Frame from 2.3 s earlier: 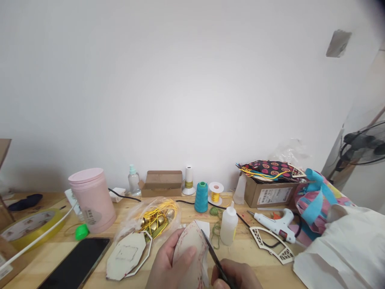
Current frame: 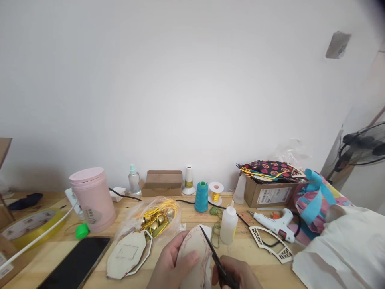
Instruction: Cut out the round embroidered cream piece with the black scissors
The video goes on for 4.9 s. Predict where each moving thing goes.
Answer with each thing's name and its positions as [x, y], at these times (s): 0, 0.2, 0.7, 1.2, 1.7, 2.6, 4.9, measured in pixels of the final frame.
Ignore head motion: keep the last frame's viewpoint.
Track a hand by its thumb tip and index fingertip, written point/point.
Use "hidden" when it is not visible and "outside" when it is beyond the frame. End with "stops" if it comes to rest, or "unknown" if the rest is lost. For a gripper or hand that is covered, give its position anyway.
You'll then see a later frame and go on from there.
round embroidered cream piece: [195, 258] [197, 260] [197, 263] [181, 266] [198, 274] [183, 276] hidden
black scissors: hidden hidden hidden [219, 271] [224, 278] [227, 275] [240, 262]
left hand: [201, 249]/[201, 236] [204, 252]/[205, 239] [201, 255]/[203, 237] [186, 249]/[196, 240] [204, 272]/[200, 279] [189, 271]/[184, 268] unknown

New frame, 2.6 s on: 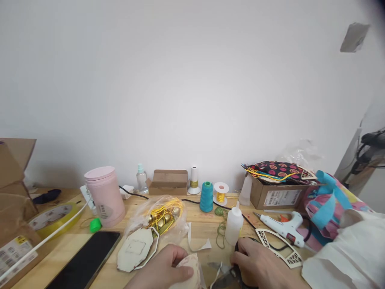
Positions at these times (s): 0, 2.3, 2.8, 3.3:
round embroidered cream piece: [188, 273] hidden hidden [229, 276]
black scissors: [232, 275] [245, 264] [255, 263] [268, 261]
right hand: [244, 283]/[235, 271] [241, 283]/[234, 256] unknown

